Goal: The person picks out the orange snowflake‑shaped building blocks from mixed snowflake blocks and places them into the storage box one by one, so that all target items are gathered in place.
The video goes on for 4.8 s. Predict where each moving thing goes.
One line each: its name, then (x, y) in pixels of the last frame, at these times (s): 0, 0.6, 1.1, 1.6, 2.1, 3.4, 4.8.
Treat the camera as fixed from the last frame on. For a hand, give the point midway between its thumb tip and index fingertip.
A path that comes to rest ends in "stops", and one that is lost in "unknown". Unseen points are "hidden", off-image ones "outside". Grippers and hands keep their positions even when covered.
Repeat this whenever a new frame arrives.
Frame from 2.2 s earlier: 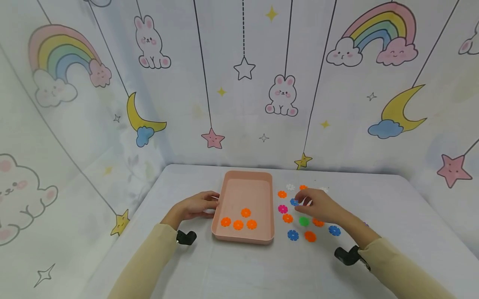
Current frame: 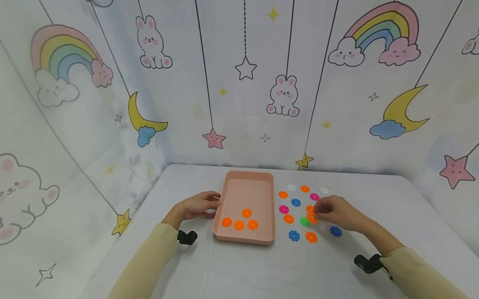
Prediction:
orange snowflake block: (312, 218) (279, 212) (254, 205) (237, 209) (237, 213) stops
right hand: (315, 217) (283, 212) (258, 206) (241, 208) (240, 211) (276, 207) (314, 211)

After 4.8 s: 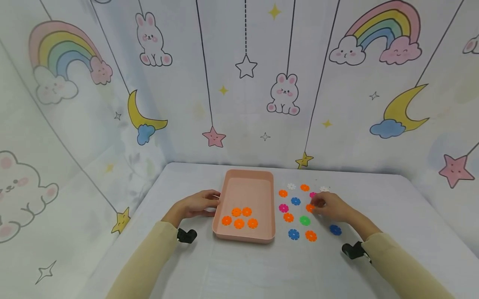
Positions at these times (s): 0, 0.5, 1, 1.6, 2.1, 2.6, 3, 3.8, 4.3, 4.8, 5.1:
orange snowflake block: (310, 208) (310, 207) (301, 203) (267, 200) (256, 202) stops
right hand: (313, 210) (313, 208) (303, 204) (270, 200) (257, 202) (254, 203) (255, 203) (274, 198) (302, 211) (312, 230) (313, 235)

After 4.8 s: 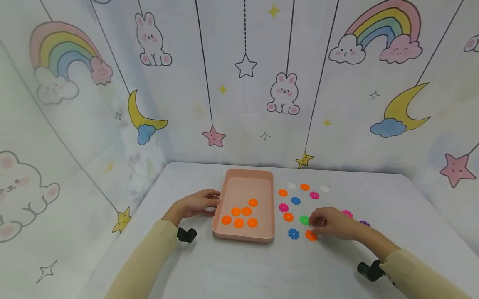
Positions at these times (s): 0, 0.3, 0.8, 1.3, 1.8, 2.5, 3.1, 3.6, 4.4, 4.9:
orange snowflake block: (311, 235) (310, 235) (311, 235) (297, 222) (271, 205) (245, 193) (240, 200) stops
right hand: (312, 229) (313, 235) (313, 235) (299, 221) (275, 206) (249, 192) (243, 200) (243, 201) (248, 198) (271, 198)

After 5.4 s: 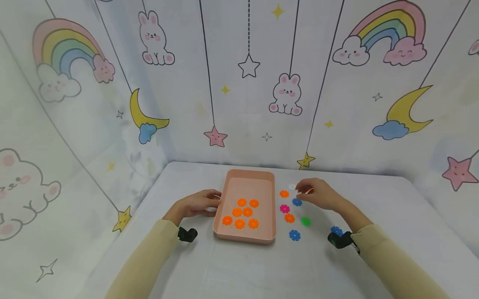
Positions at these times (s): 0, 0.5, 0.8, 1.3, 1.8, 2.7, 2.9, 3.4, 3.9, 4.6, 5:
orange snowflake block: (306, 188) (306, 188) (306, 188) (306, 187) (306, 187) (294, 186) (283, 185) (254, 184) (240, 186) (235, 193) (235, 194)
right hand: (298, 195) (312, 185) (310, 188) (309, 189) (311, 188) (299, 186) (288, 185) (258, 184) (243, 187) (238, 193) (239, 194)

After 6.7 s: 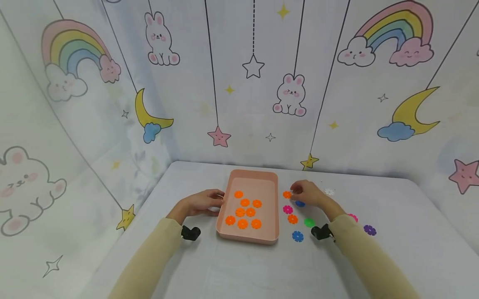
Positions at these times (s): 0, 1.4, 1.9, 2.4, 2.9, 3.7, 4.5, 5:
orange snowflake block: (287, 194) (287, 194) (283, 189) (262, 184) (251, 191) (250, 193) stops
right hand: (292, 195) (291, 193) (286, 188) (265, 184) (254, 189) (253, 193) (263, 187) (284, 193)

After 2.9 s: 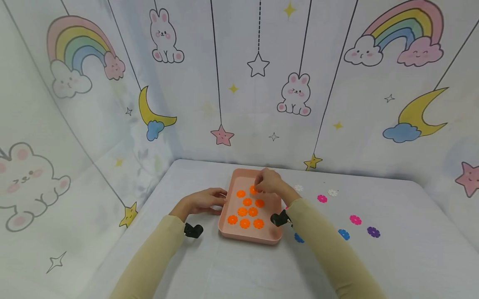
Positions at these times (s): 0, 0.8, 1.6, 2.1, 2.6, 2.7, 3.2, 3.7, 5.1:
orange snowflake block: (295, 219) (295, 219) (295, 219) (295, 219) (295, 219) (295, 219) (295, 220) (295, 219) (265, 193)
right hand: (257, 189) (256, 193) (267, 186) (287, 193) (300, 210) (301, 214) (299, 220) (298, 221) (269, 191)

